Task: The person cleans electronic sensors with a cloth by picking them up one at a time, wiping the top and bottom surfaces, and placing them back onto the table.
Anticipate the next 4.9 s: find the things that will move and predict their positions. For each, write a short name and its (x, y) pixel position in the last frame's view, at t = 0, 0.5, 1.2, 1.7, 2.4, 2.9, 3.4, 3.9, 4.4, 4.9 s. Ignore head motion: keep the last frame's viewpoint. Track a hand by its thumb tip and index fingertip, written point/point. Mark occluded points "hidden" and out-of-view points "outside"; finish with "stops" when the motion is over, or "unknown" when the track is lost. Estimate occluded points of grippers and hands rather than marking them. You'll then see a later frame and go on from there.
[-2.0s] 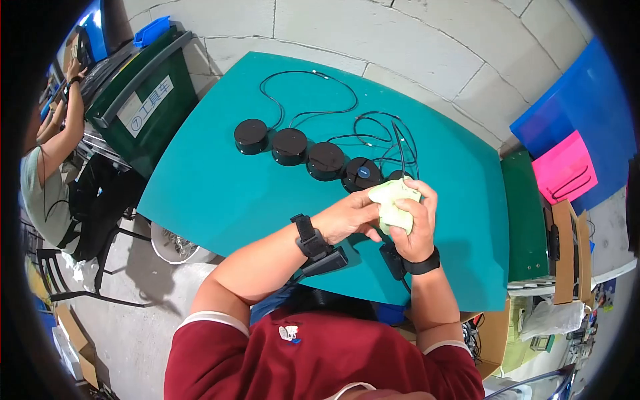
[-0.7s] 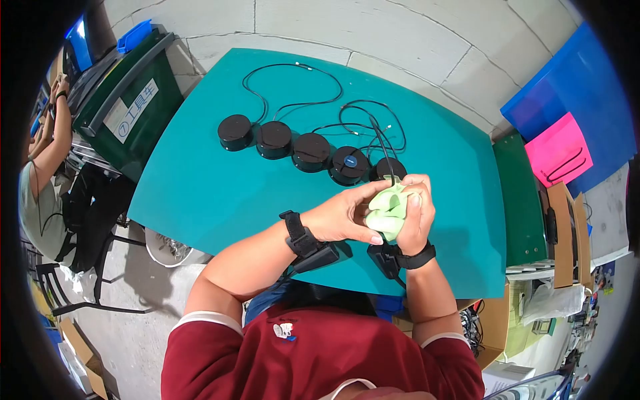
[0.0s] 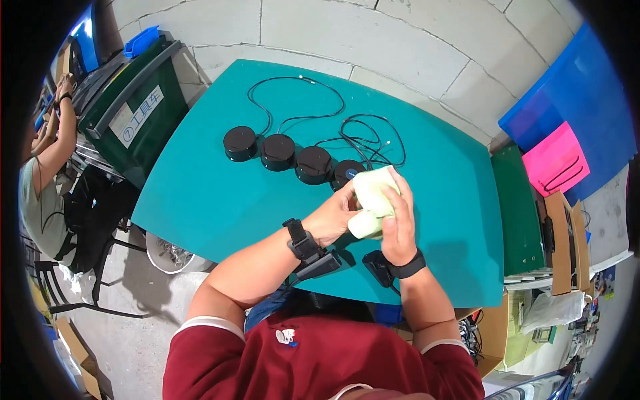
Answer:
light green cleaning cloth: (373, 200) (373, 208) (373, 207) (374, 207) (379, 204) (379, 209) (378, 205) (502, 150) (424, 198) (422, 206)
left hand: (377, 211)/(379, 183) (378, 217)/(381, 191) (377, 217)/(381, 191) (378, 217)/(381, 192) (383, 229)/(386, 188) (382, 232)/(379, 188) (376, 205)/(384, 191) (318, 148)/(337, 144) stops
right hand: (388, 213)/(384, 187) (382, 216)/(380, 198) (382, 216)/(378, 199) (383, 216)/(379, 199) (385, 210)/(385, 194) (392, 206)/(385, 191) (371, 230)/(388, 191) (507, 149)/(524, 135) (422, 208)/(424, 183) (431, 213)/(431, 204)

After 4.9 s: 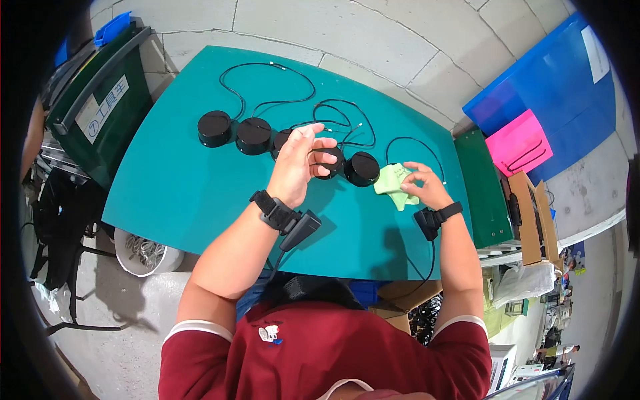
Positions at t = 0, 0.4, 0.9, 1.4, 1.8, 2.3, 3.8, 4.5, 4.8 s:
light green cleaning cloth: (395, 185) (395, 186) (415, 178) (422, 171) (400, 174) (387, 180) (442, 143) (436, 138) (431, 137)
round black sensor with green and blue stickers: hidden hidden (390, 180) (390, 180) hidden hidden (408, 138) (396, 148) (396, 139)
right hand: (404, 190)/(403, 183) (410, 175)/(410, 185) (435, 161)/(432, 162) (435, 149)/(434, 152) (422, 153)/(428, 147) (382, 194)/(383, 163) (439, 163)/(433, 134) (438, 136)/(429, 125) (436, 141)/(429, 119)

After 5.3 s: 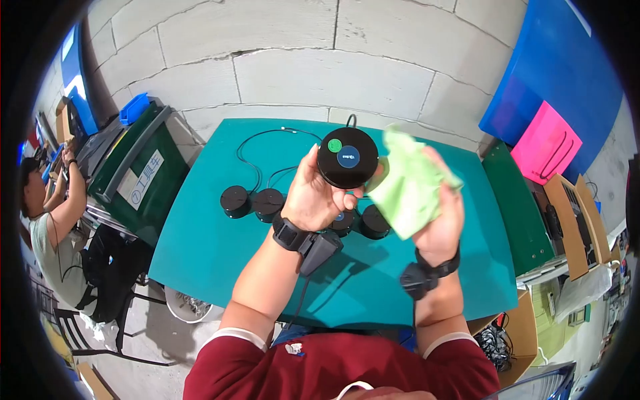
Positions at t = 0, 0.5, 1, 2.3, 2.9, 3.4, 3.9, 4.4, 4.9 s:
light green cleaning cloth: (410, 183) (437, 179) (434, 186) (475, 206) (367, 226) (371, 225) (445, 194) (425, 201) (392, 200)
round black sensor with green and blue stickers: (347, 158) (359, 164) hidden (462, 222) stops
round black sensor with cable: (375, 222) (375, 222) (375, 222) (375, 222) hidden hidden (450, 182) (423, 195) (371, 191)
left hand: (316, 146)/(356, 140) (319, 148)/(359, 140) (358, 177)/(373, 160) (230, 158)/(279, 126) unknown
right hand: (449, 182)/(423, 151) (482, 181)/(447, 144) (429, 189)/(442, 154) (482, 193)/(474, 193) (365, 235)/(368, 206) (370, 231)/(368, 207) (473, 171)/(461, 165) (440, 180)/(429, 178) (384, 208)/(384, 179)

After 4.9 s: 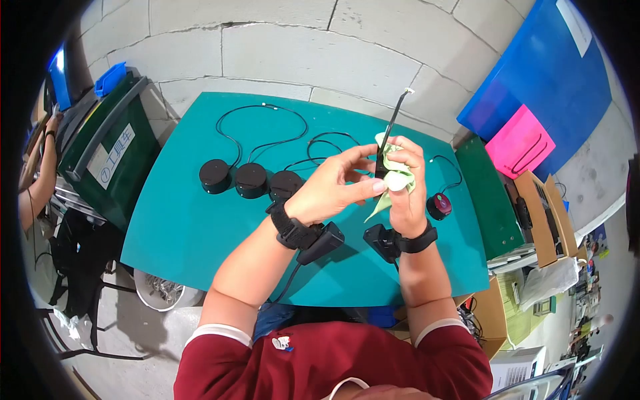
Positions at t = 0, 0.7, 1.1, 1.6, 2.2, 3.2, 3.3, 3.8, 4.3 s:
light green cleaning cloth: (395, 174) (389, 176) (376, 189) (407, 202) (383, 171) (329, 184) (355, 194) (413, 167) (407, 181)
round black sensor with cable: (382, 163) (382, 160) hidden hidden hidden (409, 204) stops
round black sensor with blue label: (323, 197) (323, 197) (323, 197) (323, 197) (323, 197) (347, 181) (350, 179) (388, 169) (395, 164)
left hand: (385, 187)/(382, 150) (381, 178)/(379, 143) (362, 155)/(369, 156) (335, 134)/(355, 127) (219, 105)/(273, 82) (279, 121)/(315, 99) (311, 131)/(334, 110) (387, 201)/(385, 135) (392, 204)/(387, 140)
right hand: (388, 181)/(388, 155) (383, 176)/(392, 149) (372, 206)/(376, 168) (410, 210)/(409, 186) (412, 154)/(388, 156) (324, 186)/(325, 173) (361, 160)/(348, 158) (427, 161)/(404, 140) (402, 186)/(405, 160)

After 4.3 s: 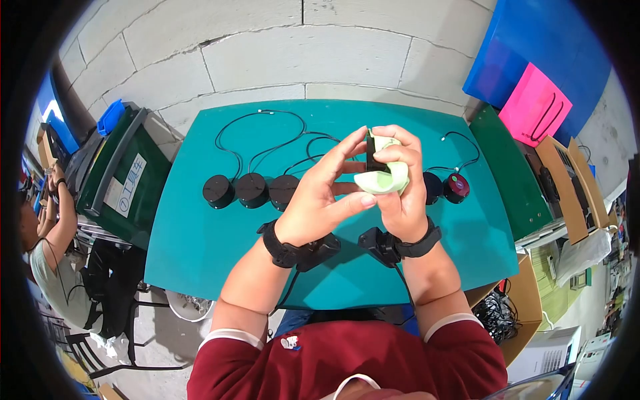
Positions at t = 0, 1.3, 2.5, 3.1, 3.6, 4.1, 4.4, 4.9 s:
light green cleaning cloth: (386, 174) (432, 141) (352, 82) (370, 198) (383, 195) (401, 173) (265, 165) (210, 219)
round black sensor with blue label: (375, 155) (314, 127) (382, 70) hidden hidden (385, 190) stops
left hand: (375, 202)/(361, 130) (281, 125)/(324, 110) (276, 150)/(220, 93) (272, 152)/(229, 97) (262, 151)/(224, 99) (148, 160)/(124, 130) (92, 223)/(78, 186) (89, 232)/(77, 191)
right hand: (379, 182)/(381, 150) (460, 143)/(455, 108) (394, 92)/(380, 67) (388, 204)/(373, 191) (396, 202)/(384, 189) (445, 146)/(425, 138) (348, 122)/(321, 121) (280, 157)/(275, 160)

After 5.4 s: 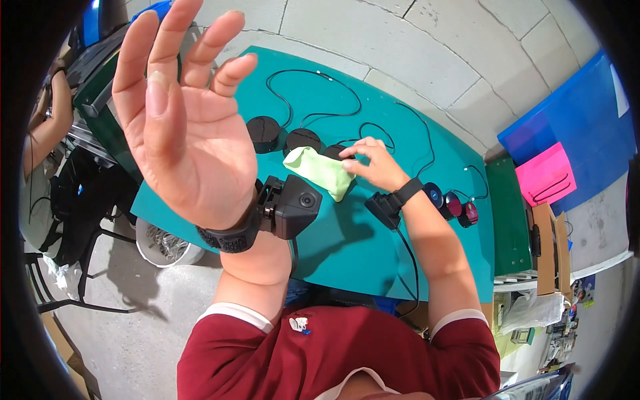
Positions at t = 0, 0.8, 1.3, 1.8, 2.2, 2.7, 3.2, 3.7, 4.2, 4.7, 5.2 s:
light green cleaning cloth: (322, 170) (322, 170) (330, 164) (343, 189) (334, 176) (332, 164) (460, 169) (556, 198) (564, 204) (547, 198) (572, 211)
round black sensor with cable: (337, 156) hidden hidden hidden hidden hidden (420, 150) (468, 176) (470, 183) (472, 191) (474, 199)
left hand: (143, 104)/(144, 27) (156, 97)/(158, 14) (143, 114)/(149, 24) unknown
right hand: (345, 167)/(346, 157) (363, 156)/(363, 153) (346, 177)/(344, 167) (340, 155)/(335, 153) (347, 159)/(346, 138) (324, 180)/(329, 141) (444, 143)/(429, 129) (486, 176)/(477, 156) (478, 188)/(474, 174) (447, 192)/(470, 171) (490, 186)/(478, 170)

